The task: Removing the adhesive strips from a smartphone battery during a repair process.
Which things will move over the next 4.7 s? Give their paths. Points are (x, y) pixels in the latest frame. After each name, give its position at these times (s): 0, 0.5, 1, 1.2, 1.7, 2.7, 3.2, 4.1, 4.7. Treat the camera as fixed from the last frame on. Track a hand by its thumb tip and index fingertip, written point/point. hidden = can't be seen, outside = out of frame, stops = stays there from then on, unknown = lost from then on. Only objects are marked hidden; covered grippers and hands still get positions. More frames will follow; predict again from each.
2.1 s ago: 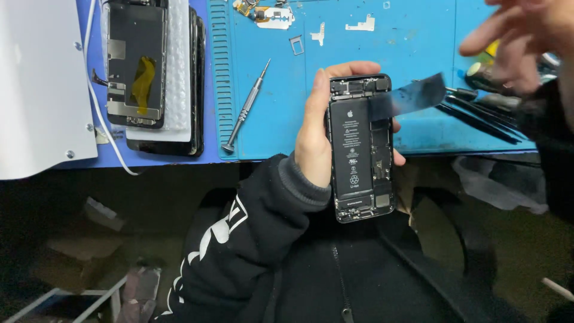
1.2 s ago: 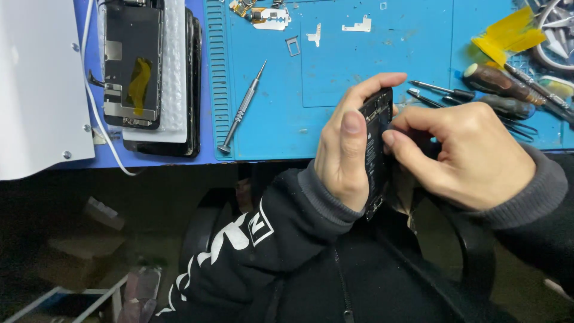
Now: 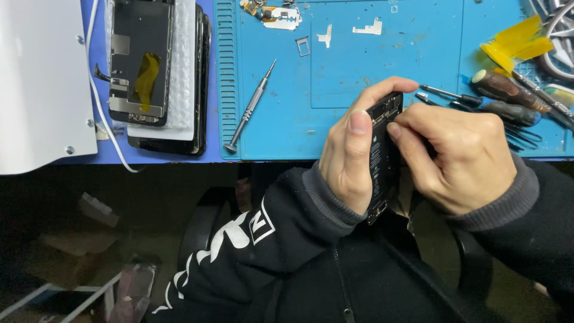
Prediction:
opened black smartphone with battery: (384, 157) (384, 159) (385, 158) (385, 160) (385, 159) (385, 160) (385, 160) (384, 162) (378, 168)
thin dark flat pry blade: (429, 146) (431, 144) (431, 137) (436, 138) (438, 140) (441, 147) (438, 139) stops
left hand: (357, 108)/(403, 94) (358, 105)/(406, 96) (350, 98)/(403, 101) (355, 106)/(406, 94) (350, 108)/(403, 95) (357, 104)/(416, 96) (359, 100)/(413, 95) (353, 95)/(414, 94) (357, 89)/(427, 94)
right hand: (395, 131)/(397, 126) (397, 128)/(401, 122) (399, 122)/(405, 121) (402, 124)/(407, 124) (405, 131)/(410, 128) (405, 136)/(408, 124) (407, 134)/(416, 131) (404, 140)/(418, 144) (412, 149)/(409, 135)

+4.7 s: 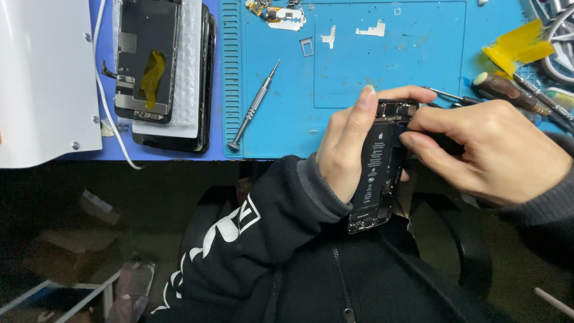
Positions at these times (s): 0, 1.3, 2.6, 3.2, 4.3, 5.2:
opened black smartphone with battery: (380, 166) (388, 161) (388, 162) (388, 162) (388, 159) (389, 157)
left hand: (361, 87)/(429, 94) (364, 100)/(417, 99) (368, 96)/(424, 97) (370, 97)/(422, 98) (366, 95)/(421, 93) (378, 96)/(419, 97)
right hand: (413, 149)/(411, 135) (411, 124)/(415, 129) (413, 136)/(416, 135) (403, 141)/(410, 142) (405, 145)/(405, 143) (411, 132)/(414, 124)

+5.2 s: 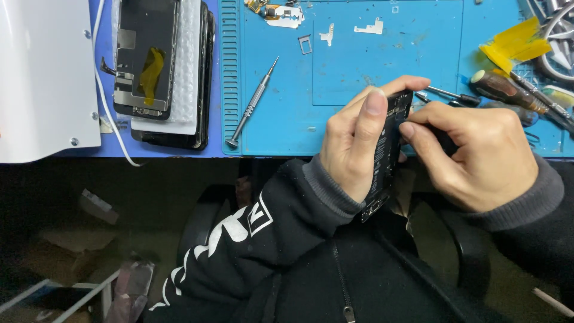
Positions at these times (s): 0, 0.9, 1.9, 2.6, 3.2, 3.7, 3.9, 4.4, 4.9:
opened black smartphone with battery: (387, 156) (390, 157) (396, 163) stops
thin dark flat pry blade: (441, 140) (434, 141) (429, 144) (433, 142) (432, 143) (439, 146) stops
left hand: (374, 96)/(416, 97) (387, 92)/(422, 98) (398, 95)/(425, 102) (403, 95)/(430, 105) (405, 98)/(436, 101) (408, 95)/(432, 104) (408, 97)/(430, 104) (409, 97)/(433, 106) (412, 98)/(433, 104)
right hand: (410, 132)/(412, 125) (404, 128)/(404, 130) (402, 134)/(401, 140) (406, 129)/(405, 144) (405, 134)/(405, 151) (413, 141)/(421, 133) (412, 142)/(422, 133) (414, 134)/(411, 132) (411, 132)/(412, 141)

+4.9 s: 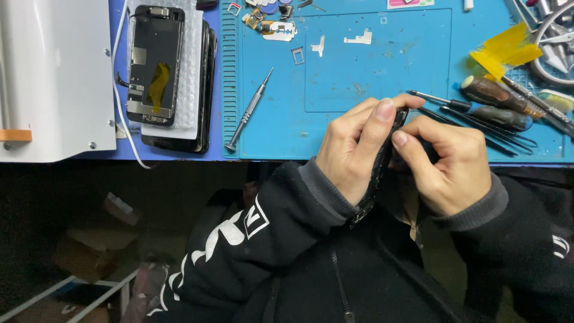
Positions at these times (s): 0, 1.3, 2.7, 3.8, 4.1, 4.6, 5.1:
left hand: (387, 104)/(414, 109) (389, 105)/(416, 109) (385, 106)/(412, 108) (384, 104)/(415, 106) (382, 102)/(416, 100) (386, 105)/(414, 111) (376, 100)/(412, 105)
right hand: (398, 137)/(401, 146) (399, 133)/(400, 143) (398, 129)/(401, 138) (398, 124)/(403, 132) (396, 127)/(400, 138) (401, 122)/(408, 137) (401, 133)/(408, 132)

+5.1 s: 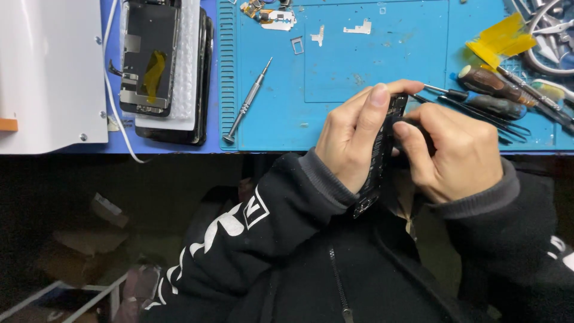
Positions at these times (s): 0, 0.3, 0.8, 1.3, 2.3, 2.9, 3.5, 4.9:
thin dark flat pry blade: (424, 138) (423, 139) (419, 142) (420, 142) (416, 144) (413, 146) (426, 141) (420, 142)
left hand: (378, 90)/(412, 96) (379, 81)/(413, 87) (376, 93)/(408, 97) (381, 96)/(413, 96) (378, 93)/(408, 95) (381, 94)/(409, 100) (376, 94)/(407, 96) (385, 100)/(408, 97)
right hand: (399, 125)/(406, 124) (396, 133)/(401, 128) (391, 131)/(389, 130) (392, 122)/(391, 132) (391, 125)/(391, 135) (395, 116)/(402, 131) (395, 131)/(395, 133) (399, 124)/(401, 128)

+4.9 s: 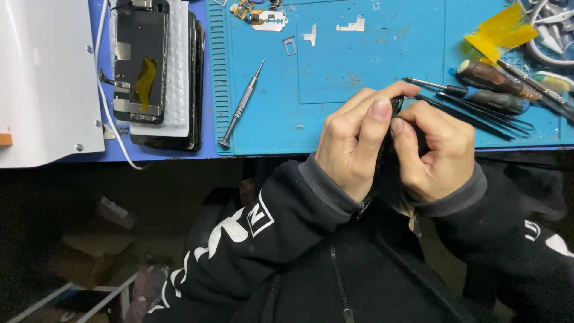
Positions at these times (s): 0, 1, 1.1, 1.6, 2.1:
left hand: (381, 100)/(406, 96) (382, 98)/(406, 103) (381, 97)/(406, 97) (374, 95)/(404, 97) (372, 93)/(401, 97)
right hand: (398, 123)/(400, 127) (396, 118)/(401, 128) (394, 119)/(400, 129) (390, 119)/(397, 131) (387, 117)/(396, 125)

